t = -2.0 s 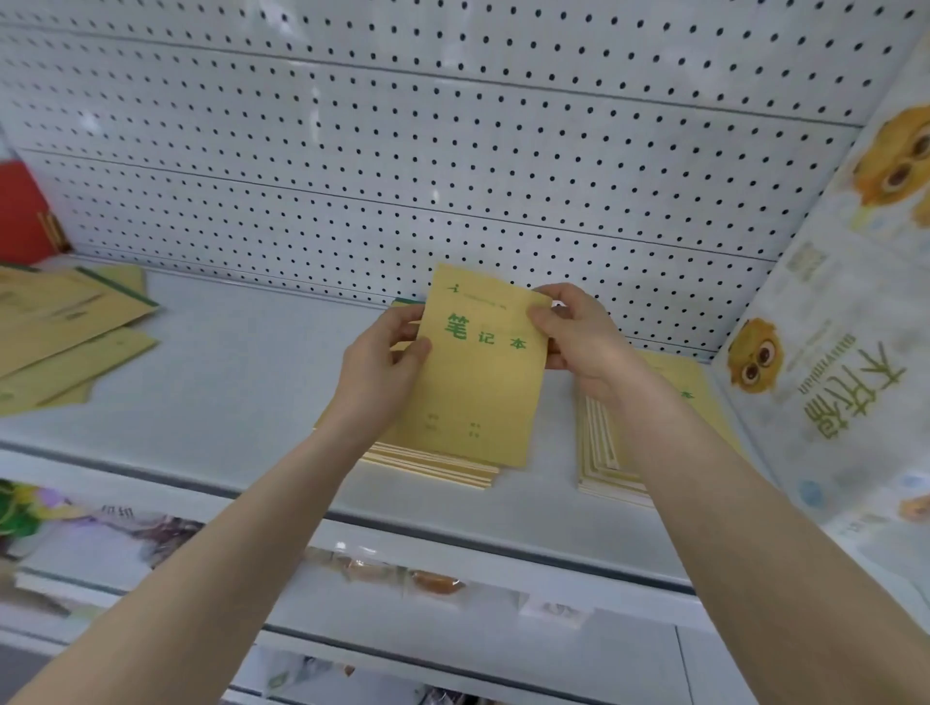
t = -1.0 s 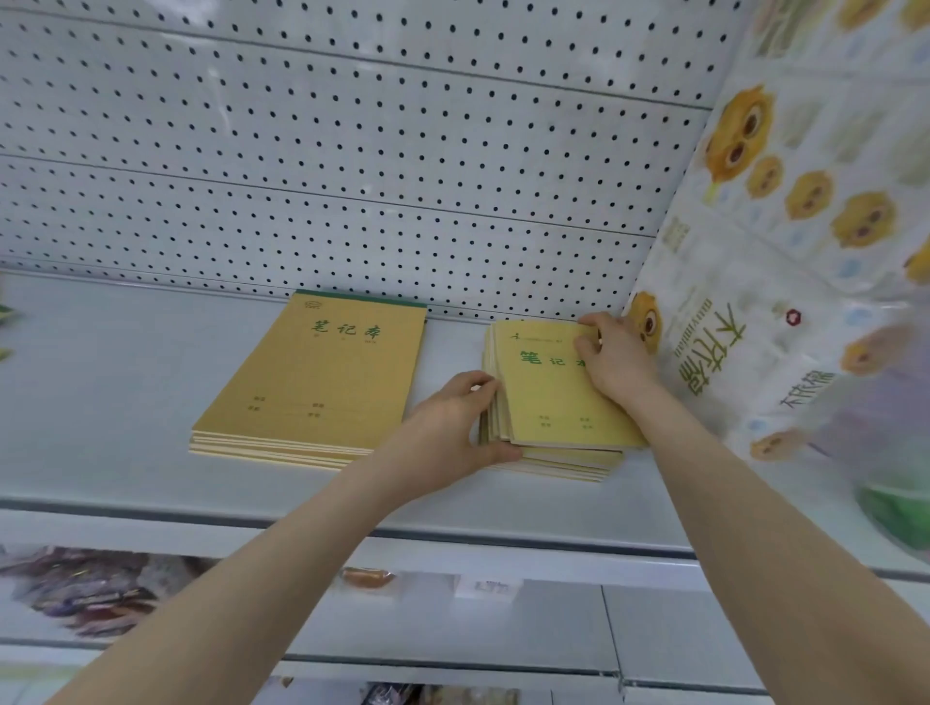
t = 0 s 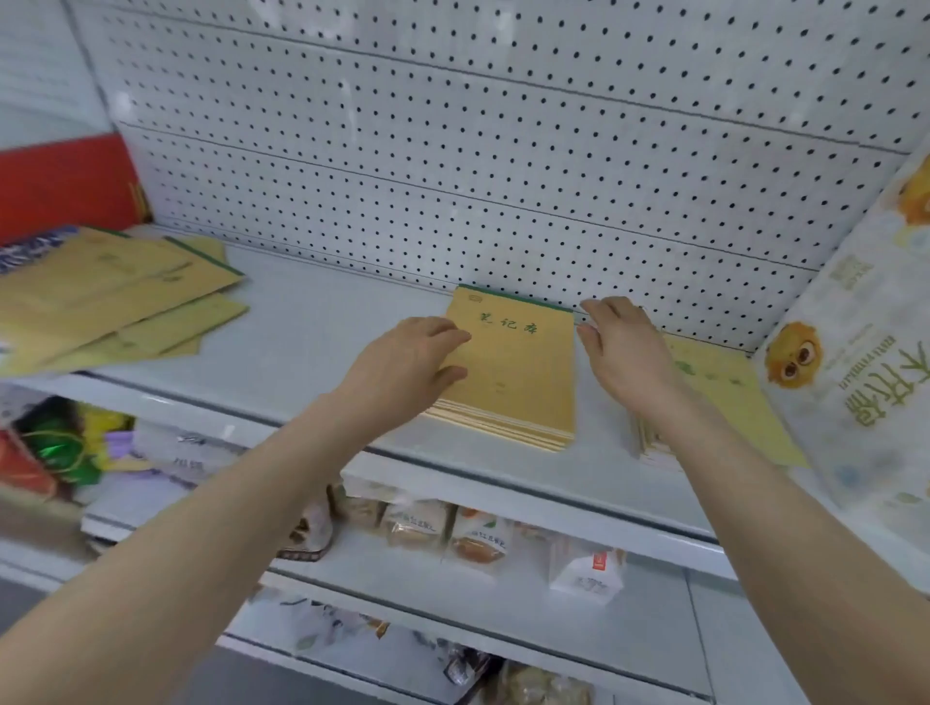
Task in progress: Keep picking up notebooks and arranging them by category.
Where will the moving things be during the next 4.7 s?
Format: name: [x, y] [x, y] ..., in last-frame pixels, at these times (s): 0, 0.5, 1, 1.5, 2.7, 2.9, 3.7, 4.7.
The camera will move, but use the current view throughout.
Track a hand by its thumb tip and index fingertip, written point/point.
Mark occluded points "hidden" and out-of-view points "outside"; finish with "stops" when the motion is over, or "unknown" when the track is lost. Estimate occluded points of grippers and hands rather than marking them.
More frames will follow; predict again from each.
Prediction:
small yellow notebook: [102, 266] [102, 266] [115, 272] [155, 296] [154, 408] [190, 456] [418, 321] [401, 304]
large tan notebook with green binding: [131, 295] [131, 295] [141, 320] [141, 313] [108, 536] [183, 625] [535, 421] [505, 360]
left hand: [463, 368]/[465, 332] [46, 365]/[59, 327] [19, 284]/[32, 264] [86, 279]/[64, 253] [30, 384]/[55, 366] [66, 439]/[88, 421] [357, 304]/[367, 292] [360, 290]/[359, 276]
right hand: [587, 325]/[589, 307] [222, 321]/[238, 292] [152, 280]/[210, 261] [137, 235]/[222, 218] [140, 565]/[195, 522] [221, 681]/[306, 630] [607, 435]/[642, 403] [548, 346]/[577, 311]

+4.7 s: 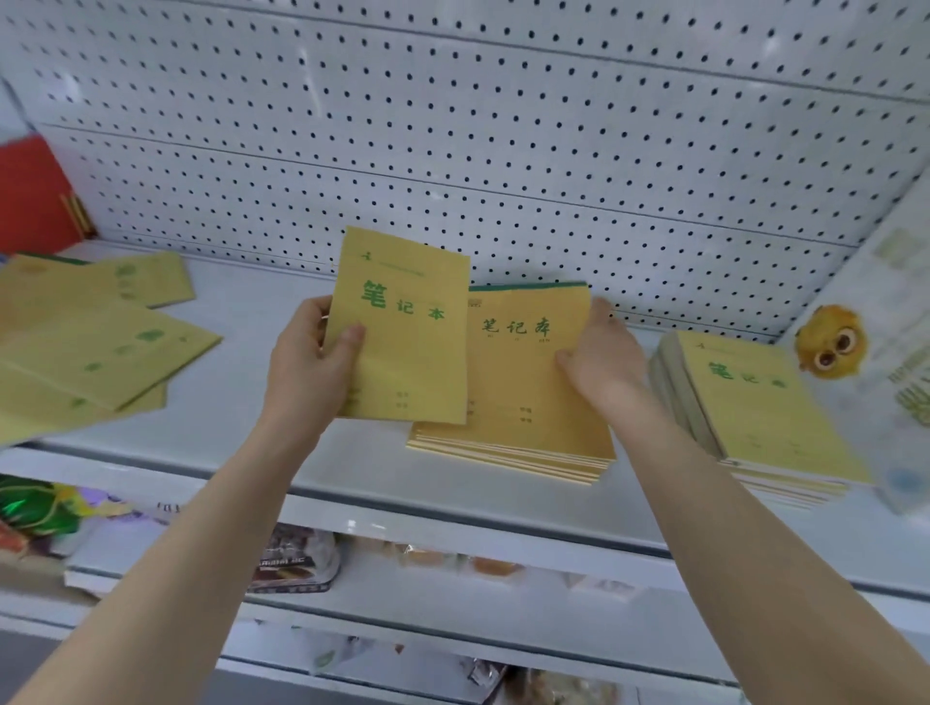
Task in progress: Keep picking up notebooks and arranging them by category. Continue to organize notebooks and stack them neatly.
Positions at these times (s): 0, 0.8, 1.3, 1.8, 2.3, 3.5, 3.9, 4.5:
small yellow notebook: [401, 329] [751, 333] [738, 396] [728, 398] [733, 363] stops
small yellow notebook: [113, 349] [113, 349] [113, 349] [113, 349] [113, 349] [95, 357] [108, 343] [87, 310]
left hand: [352, 320]/[348, 302] [661, 364]/[665, 347] [744, 482]/[711, 408] [741, 473]/[719, 410] [511, 417]/[500, 372] outside/[2, 317] [89, 290]/[80, 286] [52, 258]/[64, 245]
right hand: [567, 355]/[595, 312] [838, 297]/[849, 246] [786, 352]/[772, 322] [757, 354]/[745, 333] [625, 346]/[607, 310] [117, 363]/[189, 324] [147, 333]/[194, 293] [115, 331]/[133, 314]

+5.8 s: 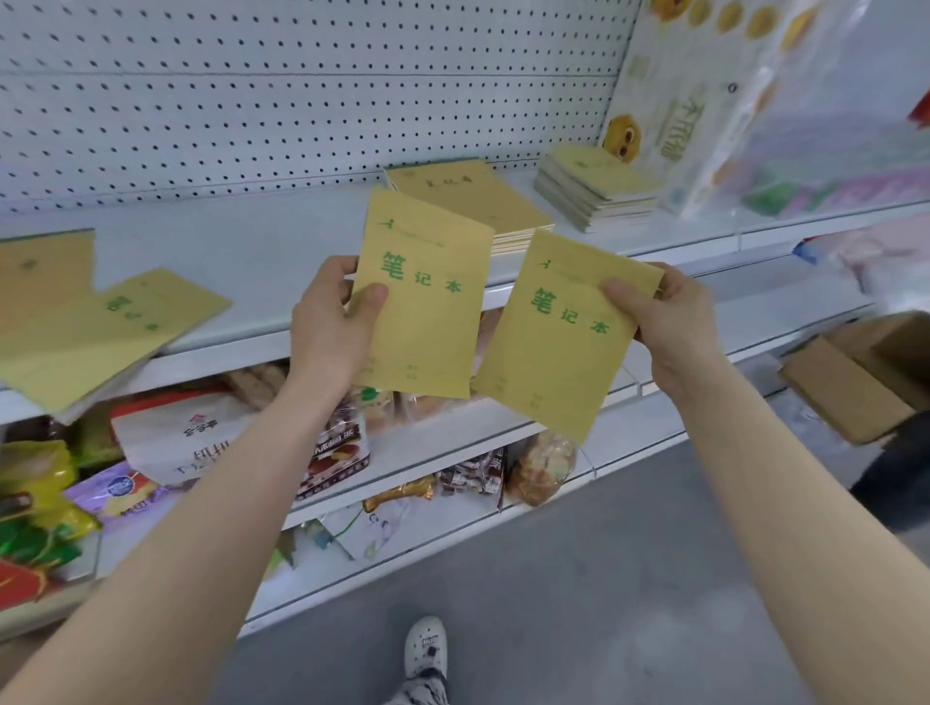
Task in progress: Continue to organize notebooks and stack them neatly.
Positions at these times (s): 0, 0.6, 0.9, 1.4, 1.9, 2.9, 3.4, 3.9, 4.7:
small yellow notebook: [565, 333] [610, 221] [631, 176] [601, 175] [630, 170] hidden hidden hidden hidden
small yellow notebook: [418, 294] [476, 175] [500, 154] [505, 160] [560, 137] [592, 171] [591, 160] stops
left hand: [376, 281]/[371, 264] [447, 156]/[442, 143] [480, 136]/[473, 127] [495, 142]/[485, 135] [547, 115]/[541, 107] [606, 211]/[591, 190] [544, 208]/[521, 184] [366, 311]/[326, 285] [7, 342]/outside
right hand: [606, 284]/[616, 273] [635, 159]/[642, 157] [655, 118]/[650, 122] [598, 129]/[603, 131] [594, 100]/[584, 100] [610, 147]/[600, 153] [563, 133]/[544, 125] [418, 208]/[391, 192] [142, 322]/[117, 271]

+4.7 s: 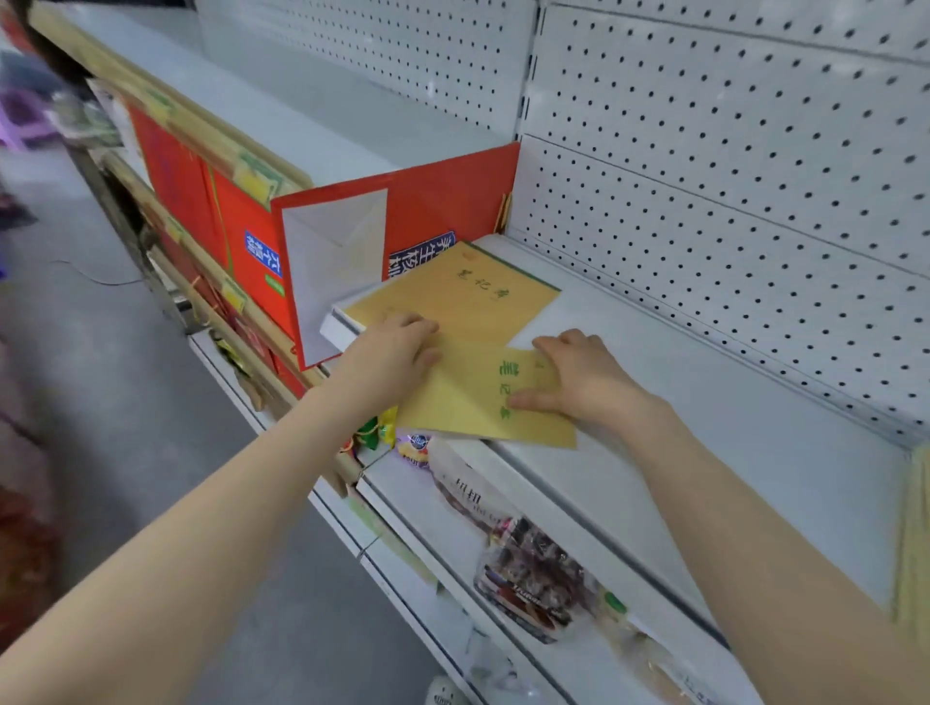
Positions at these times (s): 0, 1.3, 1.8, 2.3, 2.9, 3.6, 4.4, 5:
small yellow notebook: [487, 392] [576, 406] outside outside outside outside stops
large tan notebook with green binding: [458, 295] [510, 304] [636, 440] outside outside outside outside outside
stack of large tan notebooks: [915, 549] [915, 549] [915, 549] [915, 549] [915, 549] [915, 549] outside [923, 614]
left hand: [433, 348]/[433, 323] [464, 286]/[481, 266] [556, 388]/[586, 361] outside outside outside outside outside
right hand: [504, 400]/[535, 341] [627, 441]/[639, 433] outside unknown

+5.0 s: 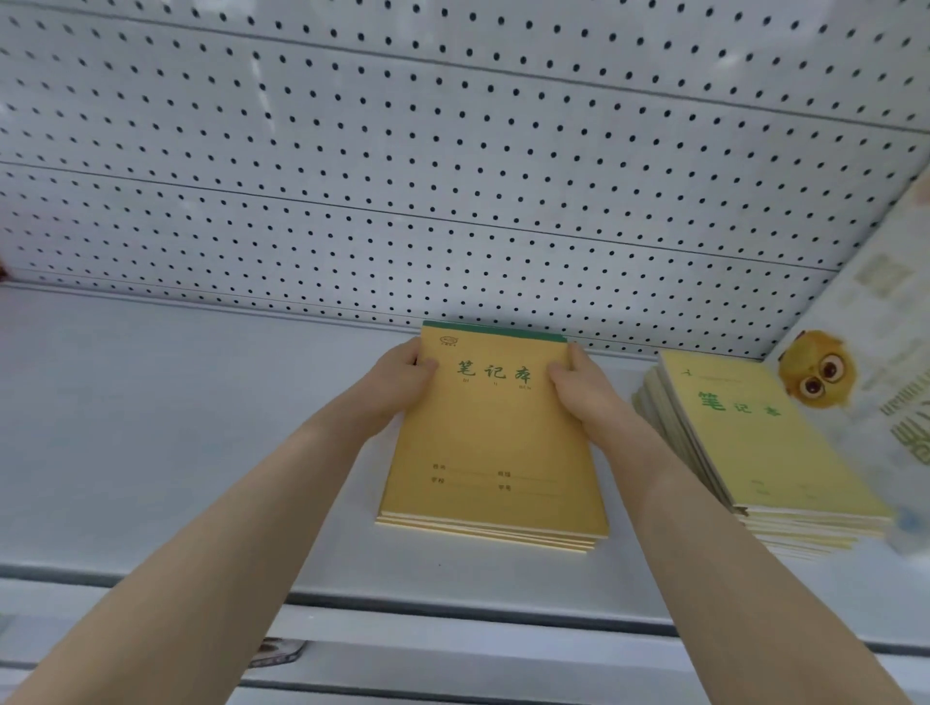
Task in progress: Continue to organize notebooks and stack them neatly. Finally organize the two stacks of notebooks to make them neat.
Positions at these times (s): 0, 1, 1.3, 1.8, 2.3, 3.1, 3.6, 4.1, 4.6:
large tan notebook with green binding: [494, 430] [481, 425] [479, 424] [487, 429] [499, 422] [497, 429] [485, 428] [479, 431] [471, 433]
stack of large tan notebooks: [493, 442] [483, 468] [479, 469] [482, 463] [495, 440] [495, 445] [481, 445] [477, 447] [466, 445]
left hand: [432, 362]/[446, 360] [434, 536]/[412, 438] [425, 528]/[398, 430] [436, 536]/[403, 423] [462, 521]/[463, 458] [470, 547]/[471, 472] [410, 433]/[414, 408] [430, 416]/[422, 351] [713, 428]/[701, 432]
right hand: [554, 362]/[563, 342] [508, 511]/[557, 416] [509, 557]/[546, 434] [513, 478]/[561, 392] [459, 328]/[482, 343] [494, 345]/[514, 326] [547, 417]/[560, 393] [595, 393]/[606, 342] [788, 431]/[759, 450]

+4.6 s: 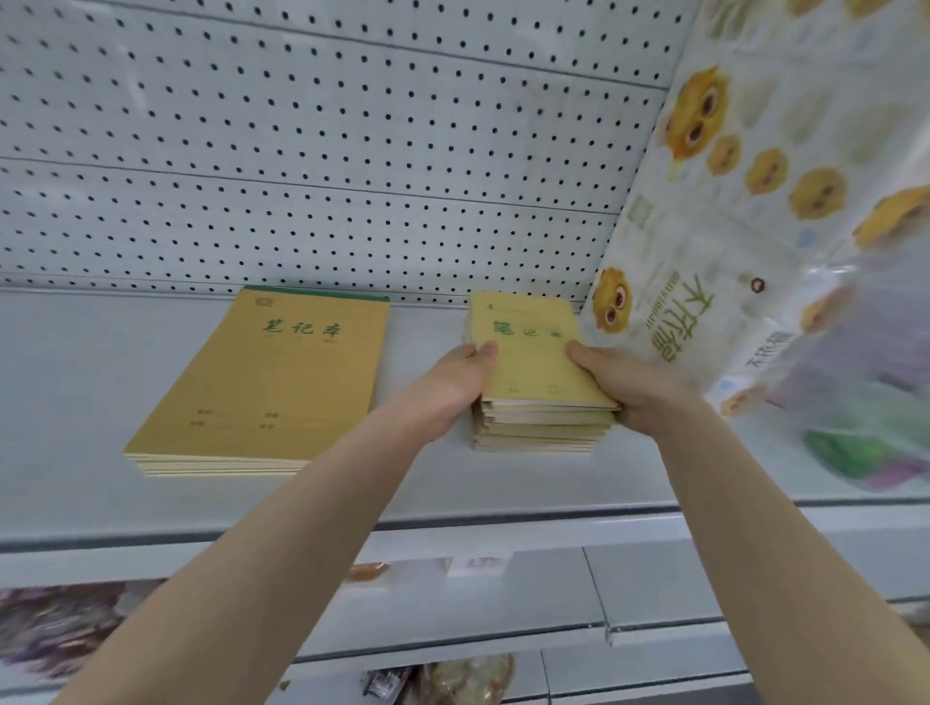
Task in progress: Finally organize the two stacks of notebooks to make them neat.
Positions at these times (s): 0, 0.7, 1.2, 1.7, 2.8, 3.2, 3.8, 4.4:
left hand: [492, 347]/[498, 357] [494, 327]/[495, 343] [534, 417]/[512, 353] [508, 420]/[462, 366] [556, 404]/[525, 353] [486, 316]/[488, 331] [486, 321]/[456, 317] [479, 349]/[516, 370]
right hand: [564, 346]/[553, 369] [563, 317]/[543, 339] [505, 291]/[524, 320] [582, 320]/[559, 335] [550, 290]/[543, 287] [565, 307]/[549, 313] [569, 305]/[548, 316] [586, 340]/[557, 357]

